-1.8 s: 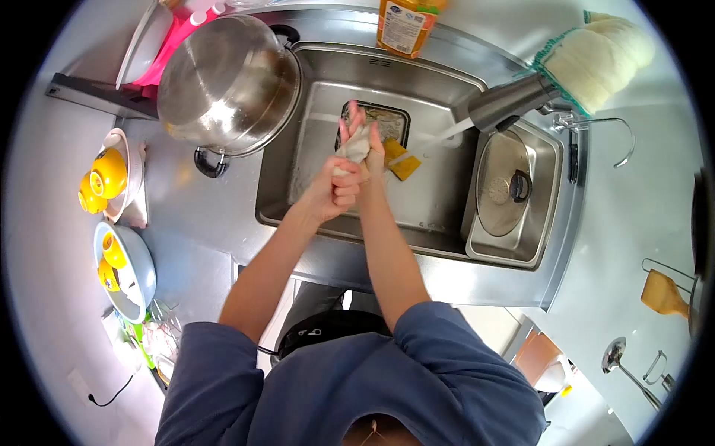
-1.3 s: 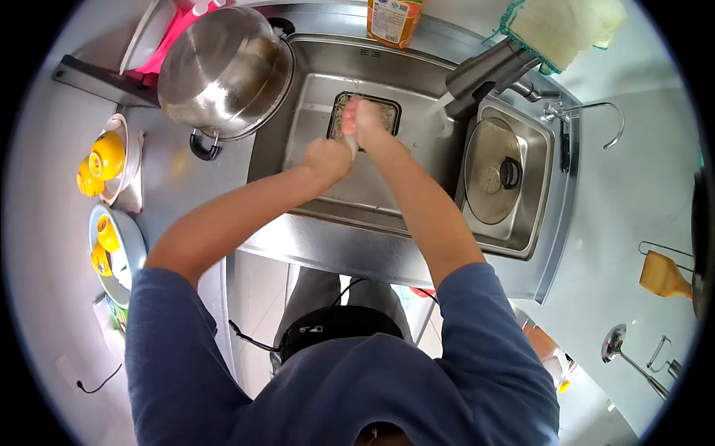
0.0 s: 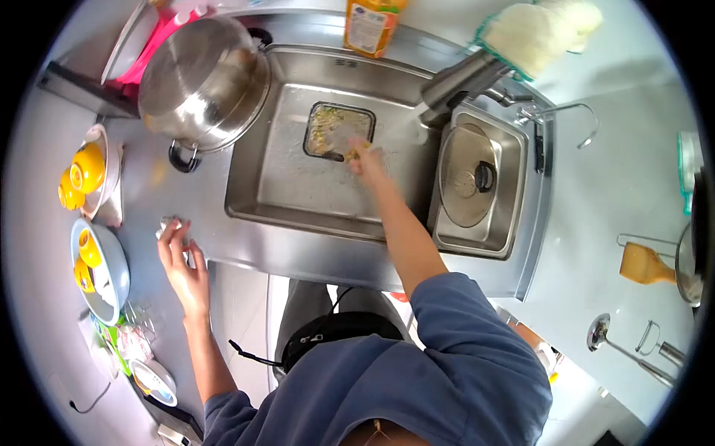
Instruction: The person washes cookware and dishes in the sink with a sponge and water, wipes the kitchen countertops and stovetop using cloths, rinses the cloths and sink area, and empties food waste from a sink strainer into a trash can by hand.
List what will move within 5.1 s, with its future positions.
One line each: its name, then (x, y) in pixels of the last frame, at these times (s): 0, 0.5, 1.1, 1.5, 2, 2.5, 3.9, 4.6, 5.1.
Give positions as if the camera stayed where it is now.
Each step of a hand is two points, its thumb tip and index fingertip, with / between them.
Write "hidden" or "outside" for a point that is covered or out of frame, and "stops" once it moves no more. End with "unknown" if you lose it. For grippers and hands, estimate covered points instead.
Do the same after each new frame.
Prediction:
yellow and green sponge: (354, 154) hidden hidden hidden (429, 54) stops
left hand: (190, 246)/(187, 226) (530, 125)/(547, 120) (514, 124)/(526, 114) (341, 155)/(364, 155) (391, 223)/(409, 212) (385, 144)/(391, 130) (340, 124)/(336, 100) (320, 122)/(318, 103) (302, 83)/(287, 73)
right hand: (358, 141)/(352, 145) (379, 130)/(366, 128) (348, 149)/(337, 159) (322, 185)/(319, 186) (430, 80)/(436, 67) (381, 166)/(381, 155) (512, 106)/(519, 89) (390, 118)/(379, 110) (351, 72)/(334, 69)

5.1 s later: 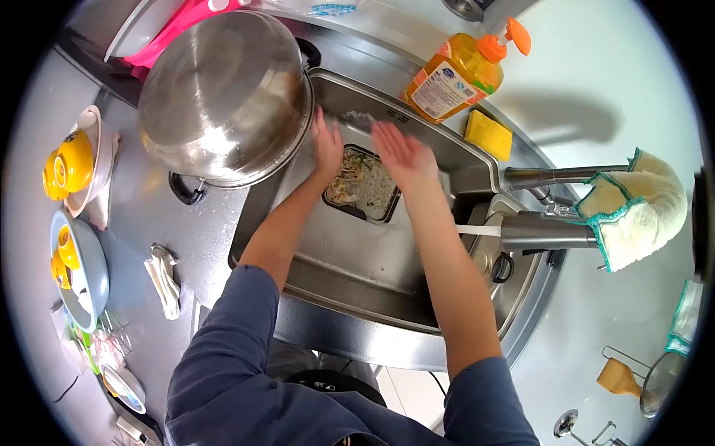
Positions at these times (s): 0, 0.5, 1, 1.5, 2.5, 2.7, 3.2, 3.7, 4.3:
left hand: (343, 125)/(327, 106) (375, 143)/(356, 113) (321, 169)/(309, 148) (357, 263)/(377, 254) (303, 223)/(274, 224) (306, 206)/(282, 207) (324, 189)/(309, 178) (386, 191)/(386, 181) (366, 214)/(375, 205)
right hand: (407, 136)/(387, 124) (414, 148)/(393, 137) (431, 171)/(411, 163) (376, 252)/(363, 249) (402, 242)/(387, 238) (403, 211)/(389, 205) (396, 201)/(384, 198) (463, 232)/(464, 219) (554, 210)/(564, 201)

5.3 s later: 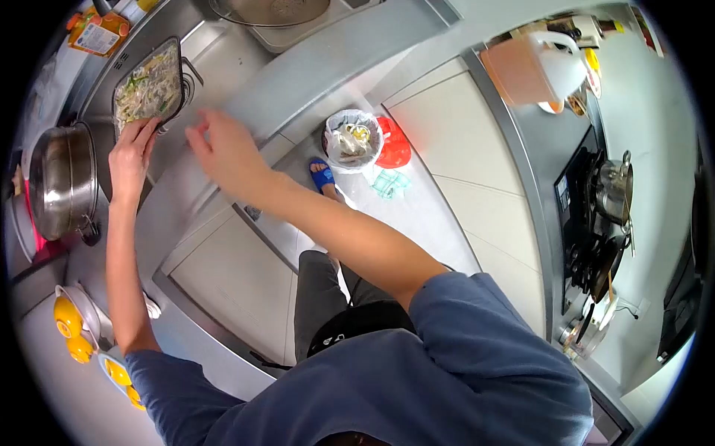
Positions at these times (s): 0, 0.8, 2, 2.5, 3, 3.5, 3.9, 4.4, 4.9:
square mesh sink strainer: (149, 87) (398, 139) (376, 138) (380, 138) (382, 134) (376, 140) (377, 133) (375, 140) (376, 143)
white paper tissue: hidden hidden hidden (355, 126) (364, 124) (369, 121) (382, 136) (367, 127) (367, 126)
left hand: (149, 134)/(156, 120) (385, 168)/(394, 162) (339, 134)/(338, 131) (351, 132)/(348, 131) (364, 126)/(360, 118) (377, 120)/(375, 116) (384, 147)/(393, 143) (377, 136)/(383, 132) (372, 135)/(380, 130)
right hand: (191, 142)/(199, 122) (411, 153)/(408, 146) (393, 147)/(393, 145) (393, 143)/(396, 138) (395, 140)/(399, 134) (390, 143)/(394, 138) (396, 137)/(398, 131) (391, 139)/(393, 133) (392, 142)/(393, 136)

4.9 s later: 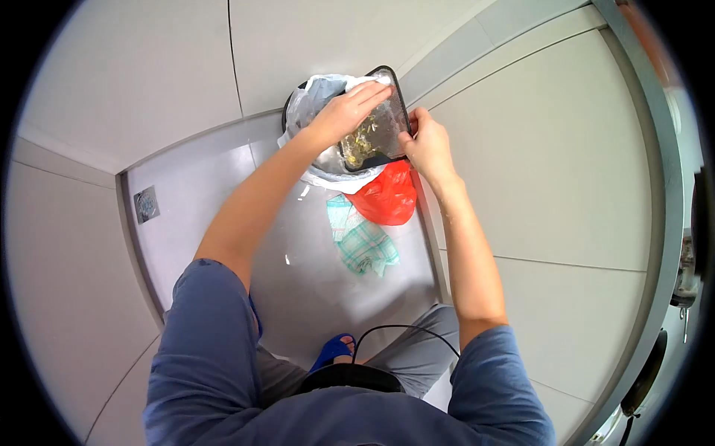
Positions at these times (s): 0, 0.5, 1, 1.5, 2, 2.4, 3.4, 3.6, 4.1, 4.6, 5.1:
square mesh sink strainer: (374, 118) (382, 107) (389, 104) (385, 106) (379, 105) (358, 120) (392, 116) (389, 116) (386, 117) (397, 114) (390, 119)
white paper tissue: (368, 81) (366, 94) (373, 104) hidden hidden hidden hidden (379, 94) hidden hidden hidden
left hand: (370, 108)/(391, 94) (367, 109)/(373, 99) (366, 124)/(378, 111) (388, 146)/(392, 140) (356, 97)/(353, 94) (320, 147)/(322, 145) (360, 110)/(360, 104) (380, 100)/(377, 92) (374, 98)/(368, 91) (377, 124)/(370, 120) (361, 107)/(362, 103)
right hand: (405, 133)/(410, 123) (414, 131)/(421, 121) (419, 127)/(428, 116) (420, 131)/(426, 120) (410, 135)/(414, 124) (395, 148)/(397, 138) (426, 137)/(433, 132) (418, 141)/(426, 135) (412, 140)/(422, 136) (421, 139)/(433, 134) (416, 148)/(427, 141)

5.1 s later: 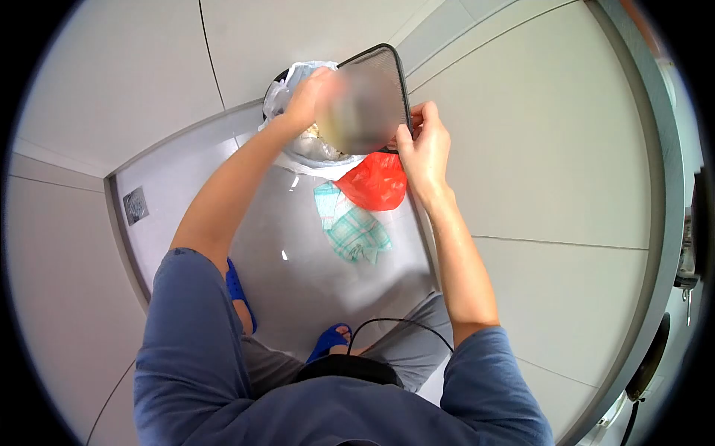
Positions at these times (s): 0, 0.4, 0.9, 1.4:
square mesh sink strainer: (370, 99) (364, 93) (371, 79) (363, 81)
left hand: (341, 90)/(343, 86) (350, 124)/(352, 120) (355, 115)/(361, 110) (341, 115)/(349, 109)
right hand: (398, 127)/(409, 120) (393, 121)/(405, 114) (398, 114)/(413, 103) (392, 115)/(405, 103)

